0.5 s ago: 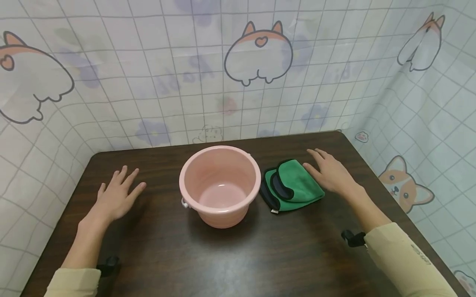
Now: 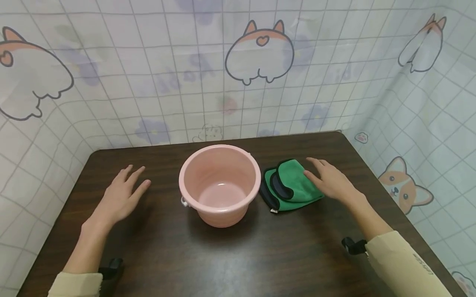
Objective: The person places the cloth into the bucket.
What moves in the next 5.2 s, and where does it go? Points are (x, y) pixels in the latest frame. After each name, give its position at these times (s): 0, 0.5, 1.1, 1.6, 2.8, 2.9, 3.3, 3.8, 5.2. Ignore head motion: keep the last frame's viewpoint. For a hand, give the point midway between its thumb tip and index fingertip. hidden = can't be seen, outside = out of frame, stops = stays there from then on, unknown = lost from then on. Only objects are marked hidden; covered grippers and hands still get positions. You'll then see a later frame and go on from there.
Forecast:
green cloth with black trim: (293, 186) (293, 186) (293, 186) (292, 185) (290, 182) (289, 181) (289, 179) (293, 174) (298, 158)
left hand: (150, 173) (160, 171) (173, 169) (180, 168) (185, 172) stops
right hand: (302, 164) (300, 172) (303, 176) (302, 182) (298, 174) (299, 173) (298, 168) (300, 161) (305, 143)

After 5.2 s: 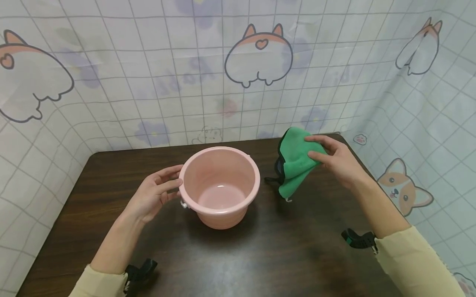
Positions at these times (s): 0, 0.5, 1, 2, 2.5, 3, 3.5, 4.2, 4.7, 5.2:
green cloth with black trim: (297, 160) (294, 152) (288, 143) (267, 133) (252, 136) (241, 143) (231, 142) (218, 144) (226, 161) (227, 169)
right hand: (303, 145) (303, 137) (297, 129) (279, 120) (263, 122) (250, 128) (241, 126) (232, 129) (234, 146) (234, 156)

